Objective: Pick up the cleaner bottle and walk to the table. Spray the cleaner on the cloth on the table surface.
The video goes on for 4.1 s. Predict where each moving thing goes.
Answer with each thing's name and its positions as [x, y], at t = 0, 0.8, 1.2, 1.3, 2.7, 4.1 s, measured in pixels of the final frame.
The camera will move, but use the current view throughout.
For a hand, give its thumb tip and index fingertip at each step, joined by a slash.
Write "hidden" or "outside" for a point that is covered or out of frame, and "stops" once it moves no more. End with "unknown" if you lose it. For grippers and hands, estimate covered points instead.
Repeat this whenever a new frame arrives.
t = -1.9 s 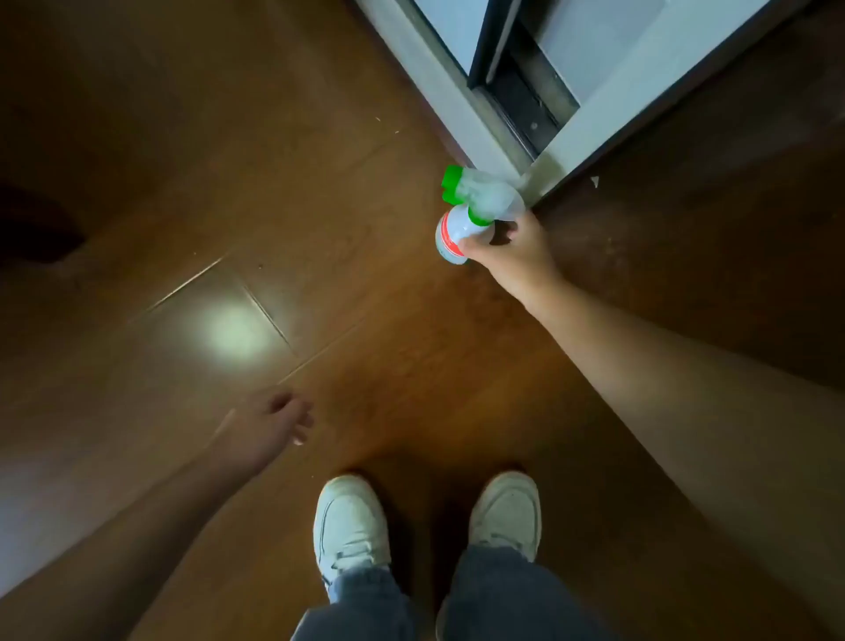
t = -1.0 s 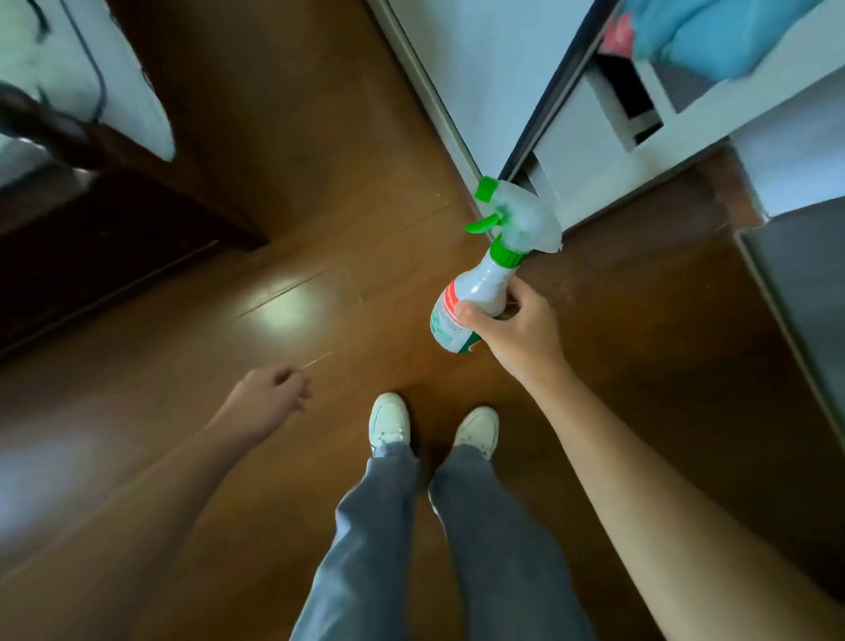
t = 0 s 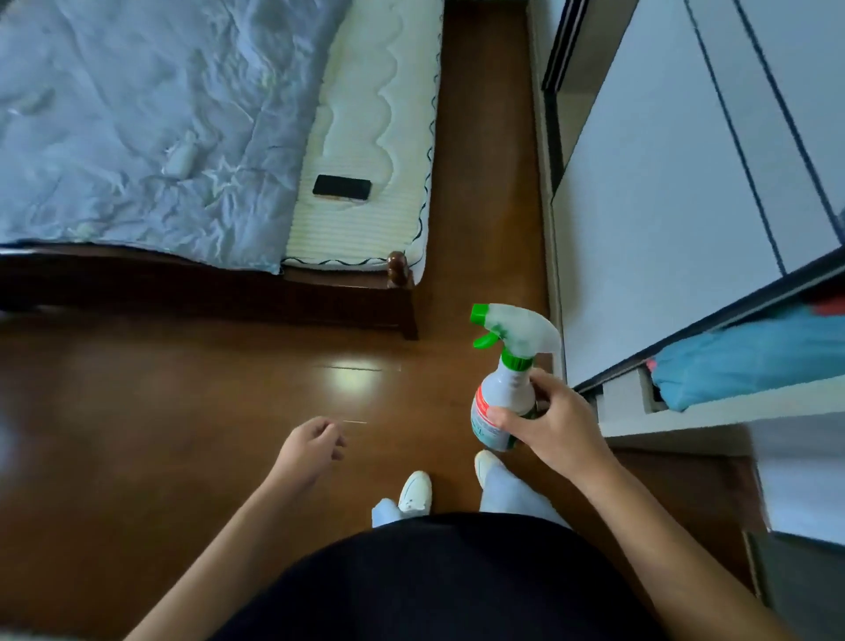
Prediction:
white spray bottle with green nozzle: [508, 386] outside outside outside outside outside
left hand: [337, 426]/[349, 439] outside outside outside outside outside
right hand: [488, 411]/[506, 379] outside outside outside outside outside

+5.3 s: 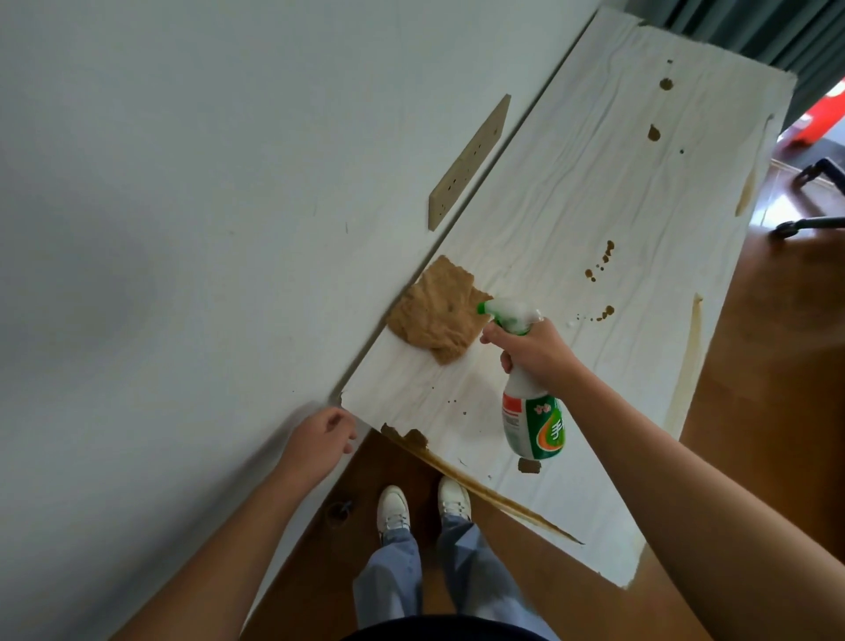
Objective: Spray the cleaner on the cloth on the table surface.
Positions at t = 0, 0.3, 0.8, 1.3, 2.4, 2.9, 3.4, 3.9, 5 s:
white spray bottle with green nozzle: [528, 389] [533, 371] [537, 367] [545, 368] [541, 353] [530, 327] [484, 345] [433, 356] [509, 215]
left hand: [349, 417]/[357, 427] [353, 407]/[360, 416] [336, 422]/[342, 434] [346, 413]/[352, 421] [341, 424]/[347, 436] [346, 424]/[352, 433] [337, 454]/[344, 465] [315, 486]/[321, 498] [349, 431]/[358, 445]
right hand: [484, 322]/[490, 335] [478, 310]/[501, 331] [483, 306]/[501, 327] [493, 312]/[506, 332] [491, 315]/[504, 324] [494, 297]/[509, 281] [467, 357]/[476, 341] [427, 351]/[441, 327] [520, 246]/[525, 222]

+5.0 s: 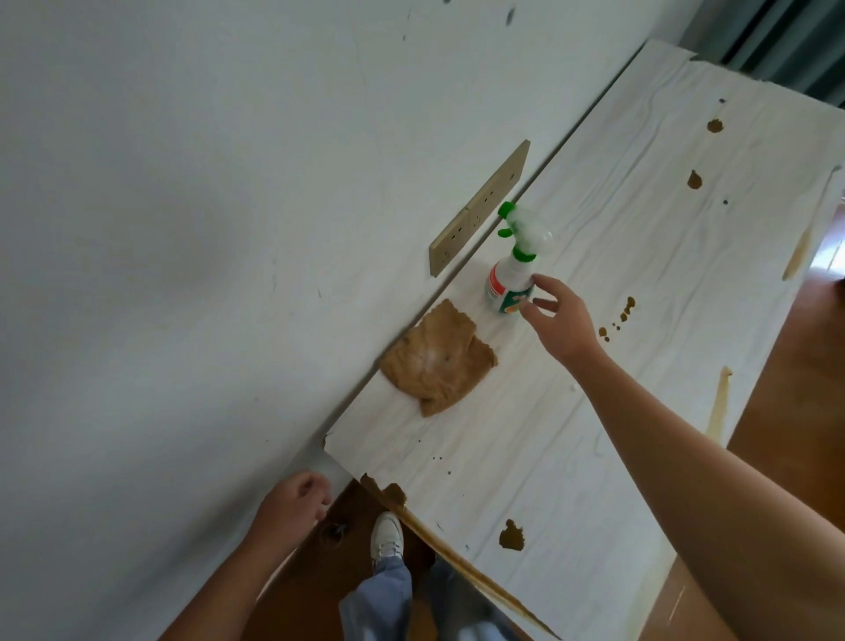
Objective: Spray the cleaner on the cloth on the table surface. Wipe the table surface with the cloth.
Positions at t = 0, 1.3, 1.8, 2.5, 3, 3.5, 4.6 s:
brown cloth: [437, 357] [433, 370] [437, 391] [439, 415] [446, 424] [461, 446] [481, 462]
left hand: [325, 481]/[332, 496] [284, 546]/[295, 559] [311, 516]/[319, 528] [334, 489]/[340, 456] [351, 493]/[345, 461] [380, 483]/[353, 459] [546, 630]/[502, 618]
right hand: [522, 304]/[532, 277] [462, 356]/[470, 339] [446, 419]/[440, 400] [432, 460]/[436, 417] [451, 465]/[439, 418] [484, 484]/[452, 444] [506, 488]/[469, 464]

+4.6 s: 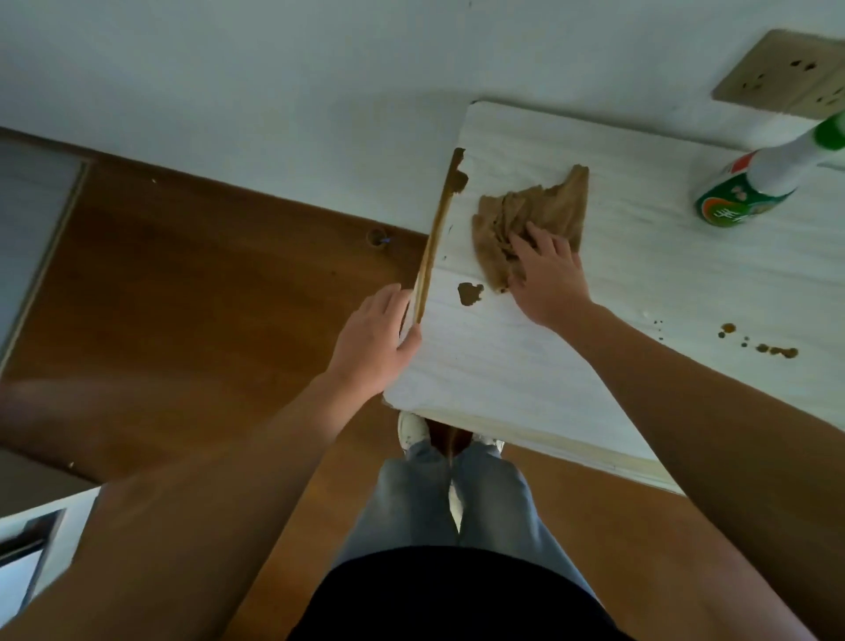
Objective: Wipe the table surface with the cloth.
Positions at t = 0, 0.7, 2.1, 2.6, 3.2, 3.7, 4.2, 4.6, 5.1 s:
brown cloth: [528, 230] [527, 231] [470, 181] [485, 147] [490, 132] [482, 154] [457, 227] [452, 225] [456, 233]
left hand: [418, 327]/[410, 294] [479, 364]/[468, 328] [481, 358]/[465, 327] [481, 358]/[465, 327] [483, 355]/[466, 328] [482, 356]/[465, 328] [482, 363]/[464, 336] [420, 413]/[390, 391] [410, 416]/[390, 389]
right hand: [511, 272]/[516, 234] [508, 272]/[517, 229] [479, 225]/[459, 196] [470, 194]/[467, 155] [494, 166]/[485, 134] [501, 180]/[486, 157] [487, 248]/[458, 226] [459, 269]/[437, 237] [462, 264]/[445, 232]

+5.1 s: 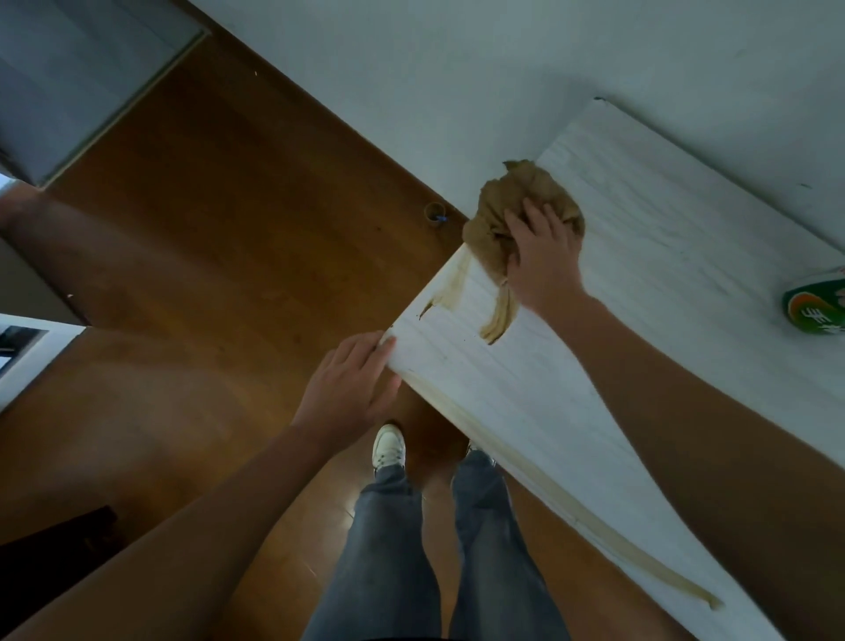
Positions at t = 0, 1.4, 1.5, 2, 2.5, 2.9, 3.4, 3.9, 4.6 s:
brown cloth: [522, 218] [506, 327] [472, 335] [534, 332] [592, 279] [551, 316] [608, 195] [617, 235] [549, 152]
left hand: [395, 375]/[387, 343] [375, 391]/[387, 357] [375, 391]/[386, 357] [419, 370]/[424, 335] [432, 370]/[431, 328] [480, 340]/[471, 302] stops
right hand: [513, 252]/[511, 213] [477, 348]/[495, 311] [440, 373]/[453, 334] [511, 363]/[530, 320] [587, 305]/[604, 266] [547, 363]/[536, 322] [606, 222]/[618, 189] [612, 264]/[627, 223] [525, 179]/[520, 160]

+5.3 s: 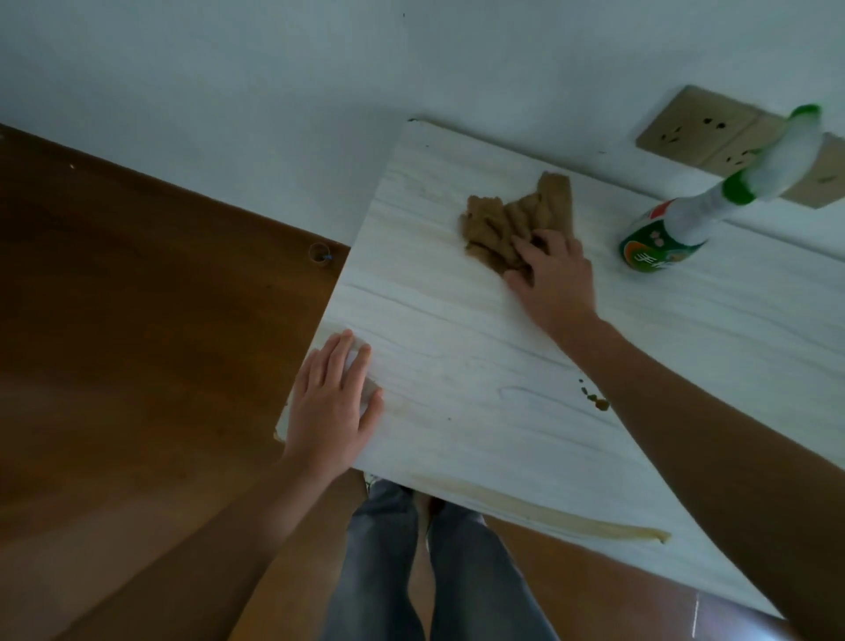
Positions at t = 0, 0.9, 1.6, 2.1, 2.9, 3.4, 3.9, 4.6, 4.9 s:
brown cloth: [519, 225] [505, 270] [475, 375] [387, 431] [421, 440] [588, 488] [584, 489] [589, 509] [572, 491]
left hand: [377, 389]/[361, 349] [378, 388]/[362, 349] [326, 421]/[326, 380] [325, 426]/[325, 382] [358, 448]/[358, 403] [448, 484]/[439, 437] [465, 488]/[457, 440] [468, 491]/[457, 443] [471, 493]/[457, 441]
right hand: [511, 275]/[519, 247] [514, 290]/[508, 258] [477, 390]/[487, 344] [391, 461]/[394, 419] [408, 464]/[419, 428] [588, 520]/[604, 486] [558, 508]/[571, 470] [610, 555]/[596, 509] [559, 516]/[543, 470]

